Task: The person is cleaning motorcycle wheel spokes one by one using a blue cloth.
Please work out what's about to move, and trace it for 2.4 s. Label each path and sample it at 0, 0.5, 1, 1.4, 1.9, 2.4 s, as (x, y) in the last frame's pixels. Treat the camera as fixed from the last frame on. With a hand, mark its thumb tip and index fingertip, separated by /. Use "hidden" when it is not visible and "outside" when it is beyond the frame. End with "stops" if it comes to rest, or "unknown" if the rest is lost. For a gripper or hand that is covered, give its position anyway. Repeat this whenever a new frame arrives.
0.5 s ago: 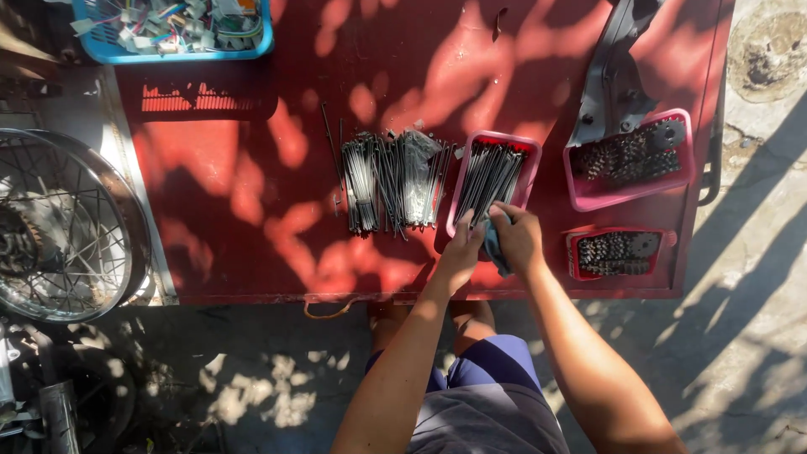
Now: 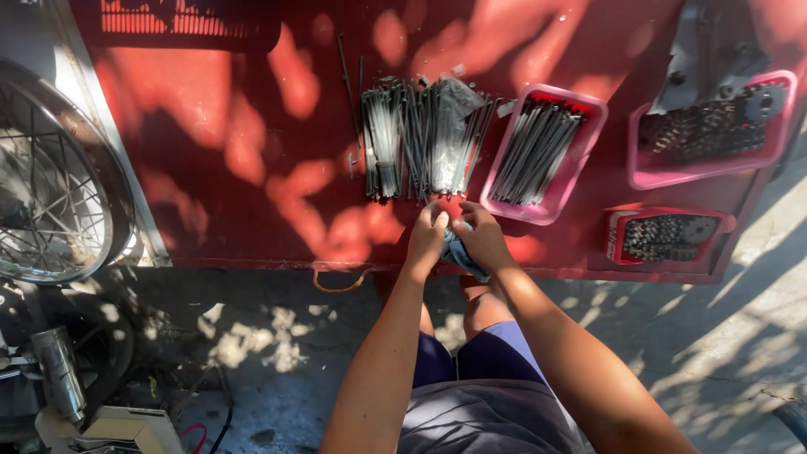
blue cloth: (459, 253) (449, 239) (446, 246) (448, 265) (500, 267) (515, 246)
left hand: (442, 213)/(435, 201) (438, 214)/(433, 189) (440, 206)/(445, 201) (439, 210)/(441, 214) (460, 225)/(491, 225) (509, 309)/(502, 327)
right hand: (454, 223)/(459, 203) (444, 201)/(462, 170) (439, 214)/(443, 196) (444, 242)/(444, 222) (525, 226)/(512, 223) (529, 223)/(507, 214)

